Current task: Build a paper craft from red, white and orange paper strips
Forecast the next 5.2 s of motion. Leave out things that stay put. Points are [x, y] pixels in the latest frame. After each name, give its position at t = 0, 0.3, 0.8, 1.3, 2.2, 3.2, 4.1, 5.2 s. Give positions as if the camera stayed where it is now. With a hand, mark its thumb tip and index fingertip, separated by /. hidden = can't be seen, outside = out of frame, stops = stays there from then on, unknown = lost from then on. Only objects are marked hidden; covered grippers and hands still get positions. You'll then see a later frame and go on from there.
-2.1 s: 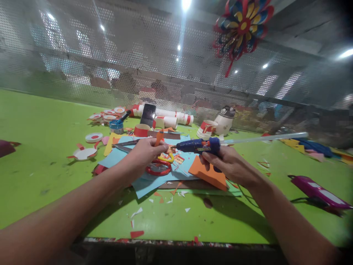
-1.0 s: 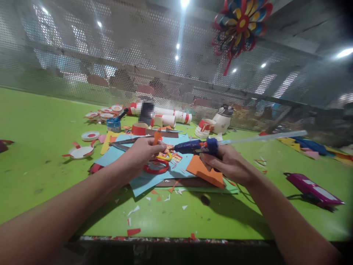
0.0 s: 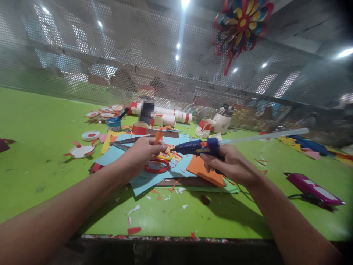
blue hot glue gun: [202, 147] [203, 144] [200, 148] [231, 124] [218, 139] [221, 139] stops
pointed orange paper cutout: [159, 138] [160, 138] [157, 137] [153, 132] [158, 137] [161, 141] [154, 134] [148, 125]
left hand: [173, 146]/[168, 150] [175, 148]/[170, 152] [171, 146]/[167, 148] [166, 142]/[162, 143] [170, 147]/[166, 150] [174, 149]/[170, 153] [164, 145]/[164, 142] [155, 134]/[155, 132]
right hand: [202, 157]/[207, 164] [202, 154]/[207, 163] [200, 156]/[207, 166] [227, 128]/[224, 136] [219, 141]/[218, 137] [178, 149]/[181, 155] [187, 141]/[188, 146] [185, 142]/[186, 149]

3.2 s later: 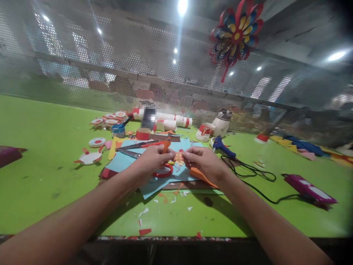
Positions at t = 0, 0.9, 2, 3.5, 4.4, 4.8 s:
pointed orange paper cutout: [166, 147] [160, 141] [154, 133] [179, 154] [185, 164] [184, 164]
left hand: [179, 155]/[175, 159] [169, 151]/[169, 148] [160, 141]/[160, 139] [189, 164]/[187, 168] [186, 163]/[182, 164] [186, 164]/[181, 165]
right hand: [182, 155]/[185, 160] [190, 147]/[191, 152] [189, 148]/[190, 154] [183, 156]/[182, 157] [190, 156]/[189, 158] [189, 157]/[189, 159]

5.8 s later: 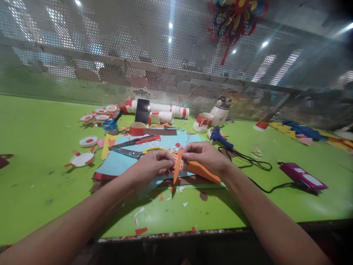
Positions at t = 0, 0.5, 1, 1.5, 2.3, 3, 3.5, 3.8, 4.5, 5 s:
pointed orange paper cutout: [178, 166] [178, 166] [178, 165] [178, 166] [178, 165] [175, 159] [175, 158] [174, 157] [171, 155] [171, 154]
left hand: [180, 163]/[175, 164] [179, 163]/[175, 164] [180, 163]/[175, 164] [179, 163]/[174, 164] [178, 163]/[175, 164] [177, 158]/[171, 161] [176, 158]/[171, 162] [176, 157]/[171, 161] [172, 154]/[166, 158] [172, 153]/[167, 158]
right hand: [182, 157]/[183, 159] [183, 157]/[184, 159] [182, 157]/[184, 159] [182, 157]/[183, 159] [183, 157]/[183, 158] [176, 156]/[178, 165] [173, 159]/[179, 168] [172, 157]/[178, 167] [177, 148]/[177, 160] [171, 156]/[176, 165]

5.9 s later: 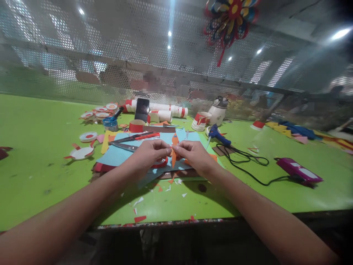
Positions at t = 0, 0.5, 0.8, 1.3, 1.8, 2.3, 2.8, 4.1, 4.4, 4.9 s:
pointed orange paper cutout: [174, 151] [171, 146] [163, 140] [164, 141] [171, 145] [171, 143] [170, 144] [170, 144] [173, 146] [182, 137]
left hand: [176, 150]/[170, 153] [173, 147]/[167, 149] [165, 141]/[160, 141] [167, 141]/[161, 143] [173, 148]/[167, 147] [172, 145]/[165, 145] [172, 146]/[165, 146] [170, 145]/[165, 145] [172, 147]/[167, 147] [133, 120]/[134, 120]
right hand: [171, 146]/[175, 154] [178, 142]/[178, 147] [189, 133]/[189, 131] [178, 145]/[177, 141] [173, 149]/[175, 154] [170, 153]/[174, 157] [172, 153]/[175, 156] [181, 141]/[182, 141] [175, 149]/[179, 154] [184, 140]/[188, 144]

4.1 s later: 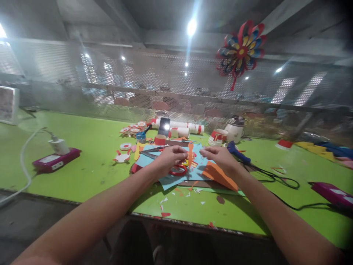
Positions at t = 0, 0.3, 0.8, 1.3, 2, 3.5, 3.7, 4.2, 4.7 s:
pointed orange paper cutout: [190, 155] [192, 156] [200, 149] [195, 156] [197, 154] [194, 155] [193, 156] [193, 158] [190, 155]
white paper disc with red tabs: [122, 158] [122, 158] [122, 157] [122, 157] [143, 135] [192, 158] stops
left hand: [190, 155]/[186, 155] [192, 157]/[188, 156] [164, 134]/[164, 134] [120, 155]/[115, 154] [139, 137]/[137, 134] [192, 155]/[190, 154] [192, 155]/[190, 154] [194, 156]/[191, 156] [189, 155]/[187, 153]
right hand: [199, 152]/[200, 153] [194, 158]/[197, 163] [202, 151]/[205, 156] [197, 155]/[201, 161] [200, 153]/[202, 158] [197, 157]/[198, 163] [196, 157]/[198, 164] [196, 158]/[198, 163] [206, 150]/[208, 147]

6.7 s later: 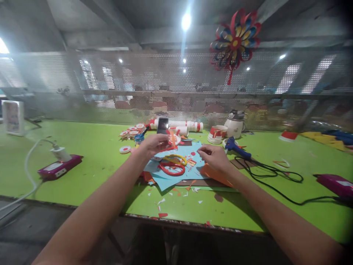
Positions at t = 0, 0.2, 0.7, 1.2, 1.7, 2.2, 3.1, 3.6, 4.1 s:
pointed orange paper cutout: [173, 140] [181, 149] [183, 151] [184, 152] [187, 154] [188, 156] [190, 151] [190, 151] [186, 156]
white paper disc with red tabs: [174, 141] [180, 151] [183, 152] [184, 153] [188, 155] [189, 157] [190, 153] [189, 152] [187, 158]
left hand: [170, 138]/[169, 137] [179, 148]/[177, 148] [182, 149]/[179, 150] [185, 150]/[181, 153] [185, 151]/[183, 153] [187, 152]/[183, 155] [184, 148]/[185, 147] [183, 154]/[188, 147] [188, 153]/[187, 155]
right hand: [199, 152]/[198, 155] [198, 151]/[198, 154] [201, 150]/[199, 147] [201, 147]/[200, 147] [194, 153]/[194, 148] [193, 153]/[193, 151] [194, 149]/[194, 153] [195, 147]/[197, 152] [191, 153]/[192, 158]

